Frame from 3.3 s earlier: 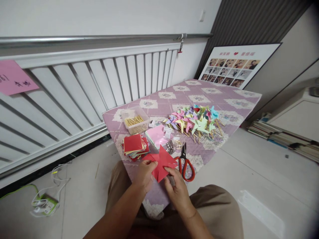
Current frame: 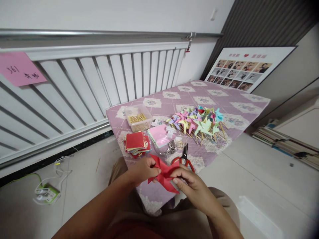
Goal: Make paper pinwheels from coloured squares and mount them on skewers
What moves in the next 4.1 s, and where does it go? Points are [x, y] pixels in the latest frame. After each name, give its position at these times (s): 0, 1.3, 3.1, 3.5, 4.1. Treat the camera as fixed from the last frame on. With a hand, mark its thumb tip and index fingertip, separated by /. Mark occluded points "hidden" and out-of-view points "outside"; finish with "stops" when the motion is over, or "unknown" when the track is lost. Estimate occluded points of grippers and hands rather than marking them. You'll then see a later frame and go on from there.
red paper pinwheel: [162, 173] [163, 171] [160, 169] [149, 162] hidden
left hand: [159, 172]/[161, 176] [159, 173]/[158, 177] [160, 171]/[161, 171] [151, 161]/[148, 161] unknown
right hand: [173, 177]/[171, 182] [168, 170]/[170, 177] [163, 168]/[168, 150] [169, 156]/[170, 152] [163, 148]/[163, 148]

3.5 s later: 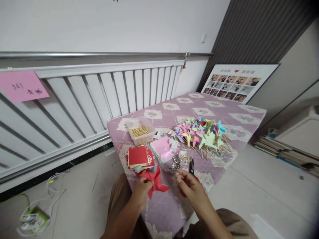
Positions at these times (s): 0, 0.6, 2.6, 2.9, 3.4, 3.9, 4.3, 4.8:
red paper pinwheel: [154, 182] hidden [153, 180] [155, 181] [161, 185] [162, 185] [164, 185] [166, 187]
right hand: [177, 176]/[176, 170] [167, 165]/[168, 164] [166, 180]/[169, 185] [169, 182]/[170, 186] [164, 189]/[163, 194] [168, 195]/[166, 199] [170, 194]/[167, 199] [172, 194]/[171, 200]

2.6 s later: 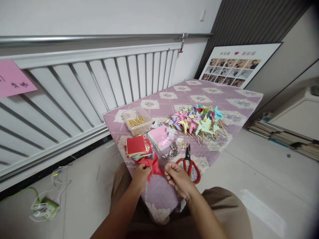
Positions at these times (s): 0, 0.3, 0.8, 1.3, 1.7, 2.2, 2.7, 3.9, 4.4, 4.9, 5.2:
red paper pinwheel: [152, 166] [154, 167] [160, 170] [161, 170] [162, 170] [164, 171] [165, 172] [165, 172] [167, 172] [167, 174] [168, 175]
left hand: [153, 167]/[152, 168] [154, 169]/[153, 170] [164, 174]/[163, 174] [160, 175]/[161, 177] [162, 174]/[162, 178] [164, 176]/[163, 181] [164, 176]/[164, 181] [165, 178]/[165, 183] [163, 177]/[166, 180] [164, 178]/[166, 177] [163, 178]/[165, 174]
right hand: [163, 165]/[167, 169] [166, 167]/[167, 170] [162, 173]/[162, 178] [166, 178]/[164, 182] [167, 177]/[165, 182] [169, 177]/[169, 182] [170, 178]/[171, 185] [169, 178]/[172, 185] [169, 176]/[175, 173] [168, 178]/[167, 176] [168, 177]/[165, 175]

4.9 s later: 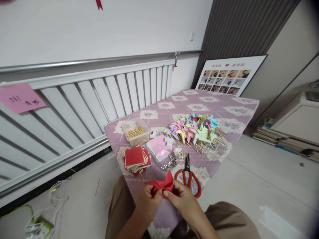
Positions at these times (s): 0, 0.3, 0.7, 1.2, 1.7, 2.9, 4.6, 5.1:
right hand: [162, 189]/[163, 188] [162, 189]/[160, 187] [163, 189]/[162, 190] [163, 193]/[160, 191] [163, 192]/[160, 191] [157, 183]/[157, 186] unknown

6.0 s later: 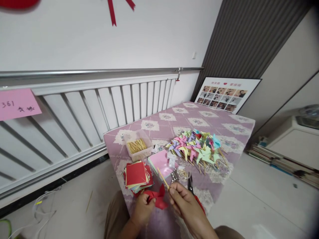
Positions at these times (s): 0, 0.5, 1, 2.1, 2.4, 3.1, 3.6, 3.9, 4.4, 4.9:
red paper pinwheel: [156, 197] [153, 188] [168, 200] [161, 209] [161, 210] [159, 211] [158, 210] [158, 210] [159, 209] [164, 194]
wooden skewer: [164, 180] [176, 192] [176, 204] [167, 210] [166, 211] [164, 212] [164, 213] [164, 212] hidden hidden
left hand: [155, 198]/[156, 198] [152, 186]/[150, 182] [164, 196]/[163, 189] [158, 204]/[159, 207] [157, 205]/[158, 208] [155, 202]/[156, 207] [154, 201]/[153, 207] [154, 200]/[154, 206] [155, 202]/[153, 205] [163, 192]/[161, 188]
right hand: [169, 186]/[171, 197] [182, 198]/[184, 210] [179, 207]/[181, 217] [169, 216]/[172, 225] [169, 219]/[171, 227] [168, 220]/[170, 227] [167, 219]/[169, 227] [167, 219]/[168, 226] [168, 222]/[166, 227] [167, 208]/[166, 210]

